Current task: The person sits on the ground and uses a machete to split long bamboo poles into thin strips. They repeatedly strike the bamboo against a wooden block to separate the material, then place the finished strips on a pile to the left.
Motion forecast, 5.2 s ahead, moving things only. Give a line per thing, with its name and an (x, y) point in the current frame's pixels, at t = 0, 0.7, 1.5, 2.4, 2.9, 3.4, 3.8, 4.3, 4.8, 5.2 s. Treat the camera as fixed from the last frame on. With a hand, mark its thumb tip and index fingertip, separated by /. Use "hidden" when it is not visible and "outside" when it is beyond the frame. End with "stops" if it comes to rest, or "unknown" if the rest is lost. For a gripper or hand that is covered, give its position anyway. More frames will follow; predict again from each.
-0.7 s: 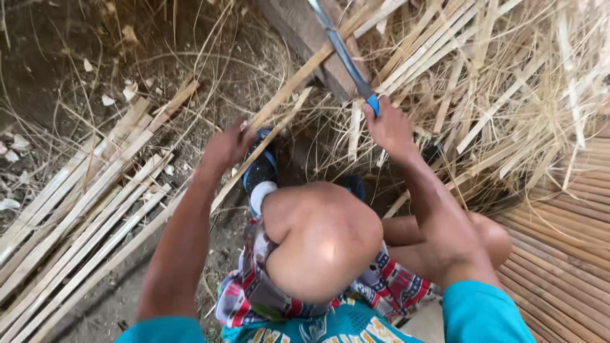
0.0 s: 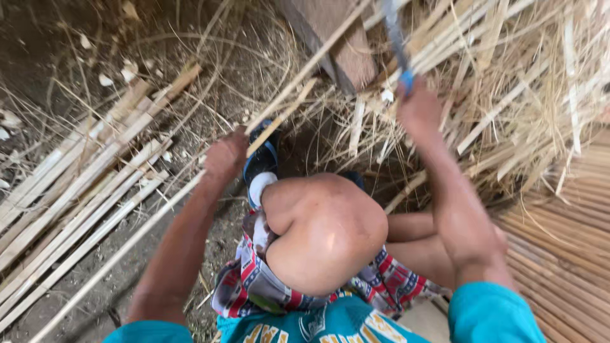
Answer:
machete with blue handle: (396, 43) (283, 109) (336, 66) (376, 51) (353, 67) (316, 76) (408, 50) (403, 36) (301, 66) (290, 62)
long pale bamboo strip: (238, 141) (254, 119) (252, 135) (258, 129) (263, 137) (253, 137) (252, 146) (225, 158) (152, 208) (85, 267)
left hand: (246, 136)/(242, 131) (255, 119)/(247, 123) (240, 135)/(238, 135) (285, 98)/(288, 77) (265, 129)/(261, 135) (261, 130)/(254, 125) (255, 138)/(249, 140) (254, 134)/(244, 129) (218, 156)/(208, 147) (168, 201)/(149, 208)
right hand: (393, 88)/(408, 87) (343, 133)/(352, 126) (363, 118)/(374, 117) (372, 110)/(381, 116) (380, 116)/(389, 112) (357, 136)/(367, 134) (407, 100)/(411, 103) (404, 77)/(414, 83) (332, 119)/(345, 111) (320, 116)/(334, 112)

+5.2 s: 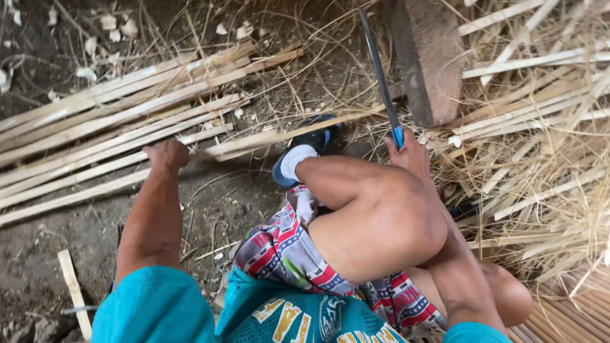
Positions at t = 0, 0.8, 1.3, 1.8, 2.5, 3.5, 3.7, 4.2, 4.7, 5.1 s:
machete with blue handle: (381, 81) (356, 76) (346, 83) (337, 84) (398, 91) (380, 100) (388, 113) (434, 135) (557, 165) (472, 134)
short thin bamboo sliver: (305, 130) (305, 130) (305, 130) (305, 130) (305, 130) (305, 130) (336, 122) (344, 91) hidden hidden
bunch of bamboo shavings: hidden (299, 95) (299, 95) (226, 60) outside (338, 101) (324, 112) (334, 82) (494, 86) (456, 98)
left hand: (208, 151)/(187, 150) (269, 109)/(267, 106) (220, 80)/(184, 51) (214, 73)/(211, 64) outside (291, 147)/(298, 105) (283, 138)/(287, 120) (311, 112)/(306, 107) (456, 104)/(452, 97) (425, 127)/(426, 101)
right hand: (384, 141)/(398, 143) (357, 134)/(369, 140) (352, 130)/(365, 134) (343, 130)/(356, 133) (379, 135)/(383, 140) (369, 144)/(372, 150) (377, 163)/(380, 167) (420, 178)/(419, 186) (485, 190)/(492, 181) (453, 170)/(464, 168)

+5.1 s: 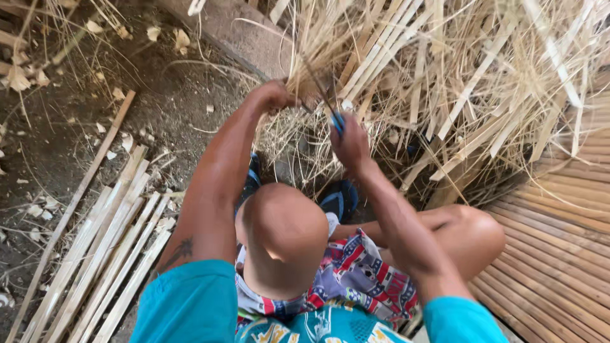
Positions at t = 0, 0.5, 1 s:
machete with blue handle: (319, 88) (299, 77) (323, 62)
bunch of bamboo shavings: (310, 62) (291, 87) (156, 46)
left hand: (300, 106)/(288, 85) (286, 104)/(283, 100) (255, 77)/(247, 77)
right hand: (333, 125)/(340, 116) (330, 124)/(338, 124) (353, 117)/(358, 121)

